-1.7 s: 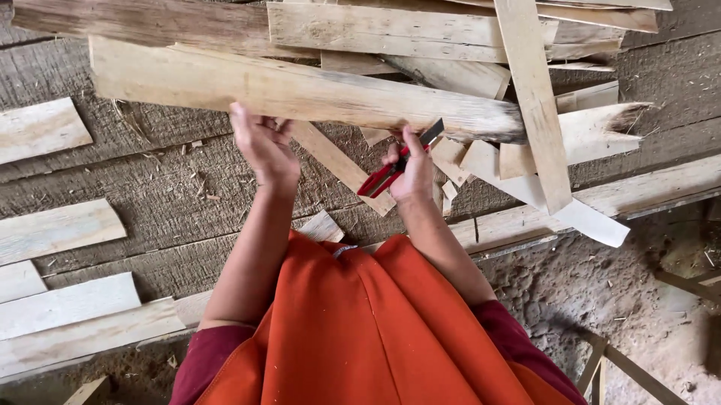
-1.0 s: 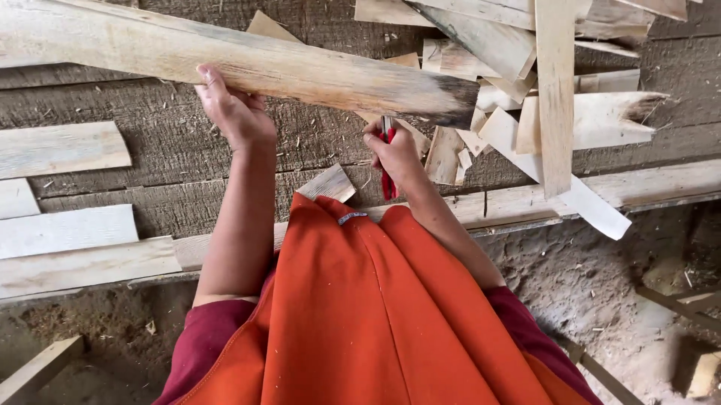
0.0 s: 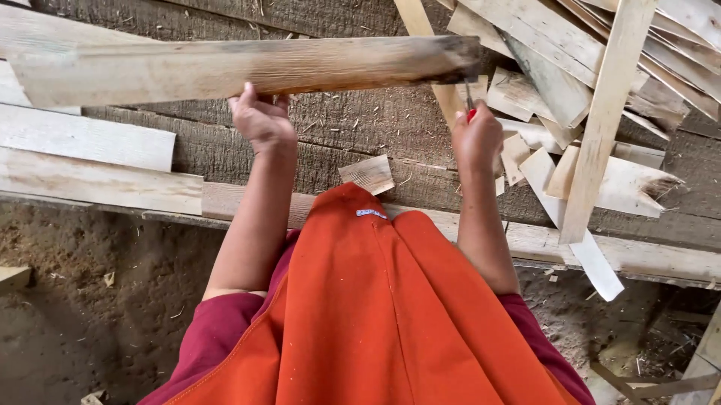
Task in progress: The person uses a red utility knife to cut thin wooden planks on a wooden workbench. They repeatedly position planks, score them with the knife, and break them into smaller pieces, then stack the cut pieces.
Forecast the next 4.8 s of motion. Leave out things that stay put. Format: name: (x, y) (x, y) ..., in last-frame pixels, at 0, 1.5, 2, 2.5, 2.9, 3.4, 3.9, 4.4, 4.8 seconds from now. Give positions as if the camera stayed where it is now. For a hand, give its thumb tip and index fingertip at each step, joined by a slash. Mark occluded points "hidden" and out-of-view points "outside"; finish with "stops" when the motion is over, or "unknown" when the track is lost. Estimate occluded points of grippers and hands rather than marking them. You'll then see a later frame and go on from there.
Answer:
red utility knife: (471, 113) (433, 156) (426, 153) (434, 153) (457, 100) (421, 75) stops
long pale wooden plank: (248, 68) (291, 81) (303, 74) (306, 73) (304, 75) (298, 73) (294, 75) (299, 73) (300, 74)
narrow tan wooden guide strip: (434, 62) (412, 64) (410, 50) (416, 59) (415, 64) (411, 57) stops
left hand: (246, 87)/(234, 83) (396, 88)/(405, 50) (400, 77)/(401, 46) (411, 90)/(408, 49) (410, 93)/(405, 49) (407, 96)/(407, 52) stops
right hand: (461, 115)/(468, 107) (406, 140)/(435, 107) (394, 139)/(423, 98) (392, 142)/(426, 99) (456, 102)/(457, 99) (423, 80)/(427, 77) (407, 73)/(417, 77) (415, 116)/(422, 119) (418, 82)/(422, 75)

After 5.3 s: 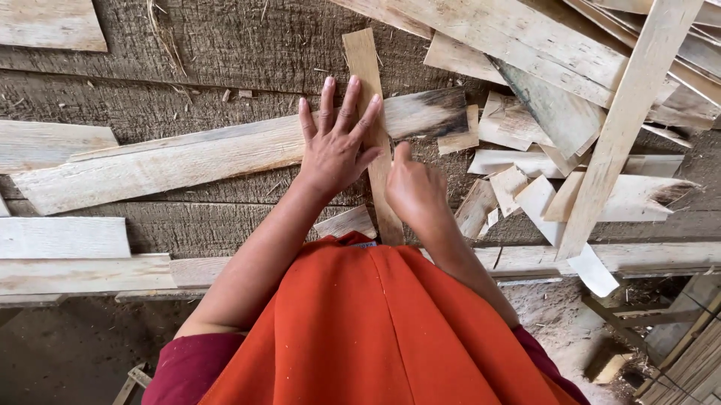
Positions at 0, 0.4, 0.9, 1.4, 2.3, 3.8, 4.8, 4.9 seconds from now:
red utility knife: (392, 120) (392, 120) (393, 145) (463, 121) (399, 126) (401, 165) hidden hidden
long pale wooden plank: (246, 149) (246, 149) (247, 149) (231, 153) (203, 158) (203, 157) (204, 167) (211, 159)
narrow tan wooden guide strip: (376, 137) (376, 138) (377, 137) (379, 139) (377, 136) (378, 134) (432, 128) (435, 132)
dark-stained wood offcut: hidden hidden hidden (423, 110) (474, 114) stops
left hand: (382, 151)/(379, 97) (379, 150)/(379, 99) (383, 151)/(379, 95) (384, 152)/(380, 95) (384, 150)/(381, 95) (388, 152)/(381, 93) (328, 127)/(352, 113) (334, 118)/(359, 100)
right hand: (396, 171)/(398, 162) (390, 139)/(396, 127) (393, 159)/(396, 160) (443, 119)/(474, 102) (395, 133)/(399, 129) (399, 175)/(408, 163) (436, 163)/(461, 142) (441, 167)/(468, 145)

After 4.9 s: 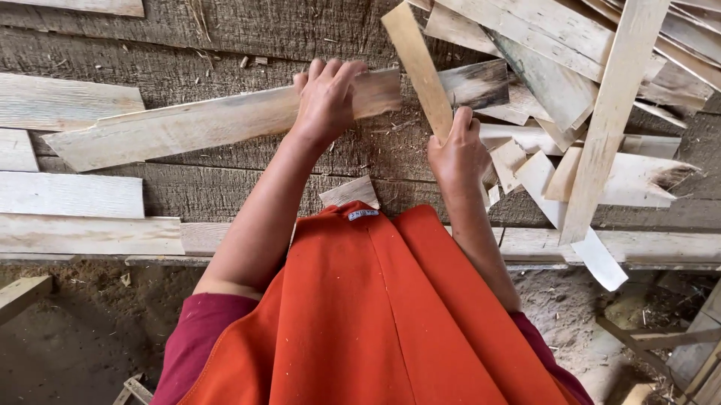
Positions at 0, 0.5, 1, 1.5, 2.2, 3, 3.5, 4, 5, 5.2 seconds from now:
red utility knife: hidden hidden hidden hidden (390, 86) (393, 122) (392, 90) (384, 86) (383, 78) (386, 95)
long pale wooden plank: (225, 119) (257, 108) (261, 107) (260, 106) (245, 109) stops
narrow tan wooden guide strip: (433, 104) (380, 102) (378, 102) (378, 101) (376, 106) stops
left hand: (339, 88)/(362, 70) (371, 104)/(364, 62) (380, 116)/(372, 61) (381, 115)/(374, 60) (378, 122)/(371, 58) (380, 118)/(371, 55) (379, 119)/(370, 54) (372, 114)/(369, 54) stops
right hand: (439, 139)/(464, 114) (384, 146)/(401, 119) (375, 154)/(398, 116) (371, 153)/(397, 114) (386, 88)/(393, 78) (393, 133)/(398, 126) (395, 98)/(400, 84) (383, 100)/(389, 93) (382, 95)/(388, 83) (385, 112)/(391, 109)

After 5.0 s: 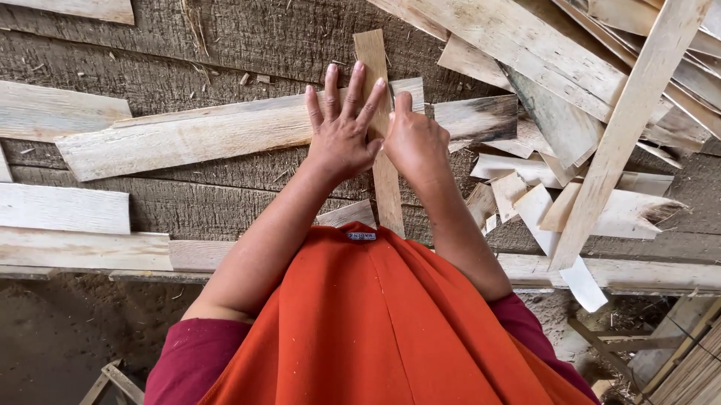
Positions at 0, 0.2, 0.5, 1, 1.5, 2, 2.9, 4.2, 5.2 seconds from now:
red utility knife: (393, 104) (395, 121) (402, 150) (392, 98) (395, 137) (393, 102) (405, 149) (427, 231) (422, 186)
long pale wooden plank: (242, 129) (244, 129) (241, 129) (241, 130) (243, 129) (242, 130) (234, 135) (347, 176) (276, 154)
narrow tan wooden guide strip: (381, 133) (380, 134) (381, 132) (381, 134) (380, 134) (380, 138) (381, 149) (422, 115) (422, 115)
left hand: (378, 139)/(381, 78) (380, 139)/(381, 79) (383, 143)/(381, 78) (376, 139)/(379, 78) (382, 144)/(379, 79) (380, 140)/(378, 80) (387, 150)/(381, 84) (403, 182)/(456, 144) (254, 158)/(255, 188)
right hand: (390, 122)/(398, 108) (392, 139)/(398, 136) (400, 164)/(406, 155) (389, 109)/(397, 106) (396, 152)/(398, 152) (390, 116)/(400, 105) (401, 160)/(406, 158) (443, 191)/(455, 181) (411, 198)/(418, 182)

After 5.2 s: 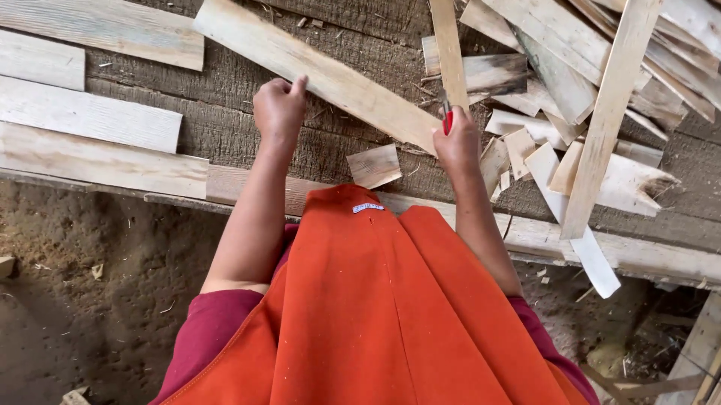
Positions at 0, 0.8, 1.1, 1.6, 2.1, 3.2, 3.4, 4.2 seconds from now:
red utility knife: (447, 120) (484, 118) (484, 118) (473, 103) (418, 109) (408, 109) stops
long pale wooden plank: (323, 77) (331, 75) (293, 53) (315, 72) stops
narrow tan wooden guide strip: (451, 62) (451, 62) (451, 62) (460, 80) (400, 61) (393, 58) stops
left hand: (304, 80)/(302, 104) (395, 94)/(396, 96) (371, 67)/(388, 66) (350, 50)/(369, 35) (378, 59)/(372, 19) (397, 76)/(387, 25) stops
right hand: (437, 132)/(443, 118) (470, 118)/(474, 119) (461, 120)/(474, 118) (447, 112)/(475, 98) (401, 113)/(425, 101) (387, 113)/(414, 94) stops

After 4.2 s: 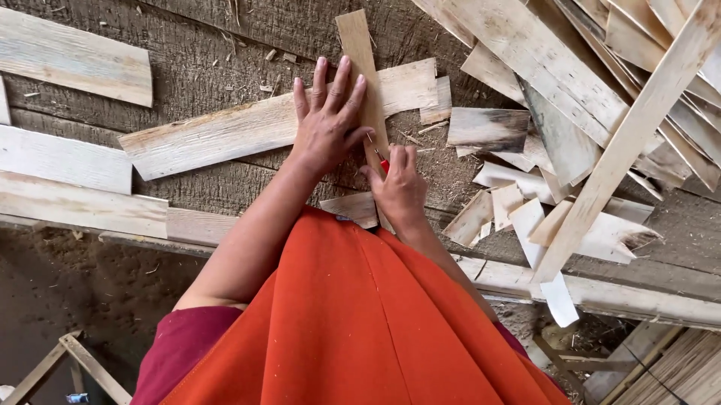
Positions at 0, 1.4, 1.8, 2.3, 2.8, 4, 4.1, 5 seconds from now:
red utility knife: (384, 164) (385, 103) (383, 112) (396, 138) (377, 93) (378, 92) (375, 92) (390, 144)
right hand: (362, 167)/(392, 154) (384, 112)/(392, 99) (378, 123)/(386, 126) (394, 146)/(402, 141) (375, 106)/(383, 102) (373, 106)/(382, 99) (373, 105)/(380, 104) (387, 149)/(394, 153)

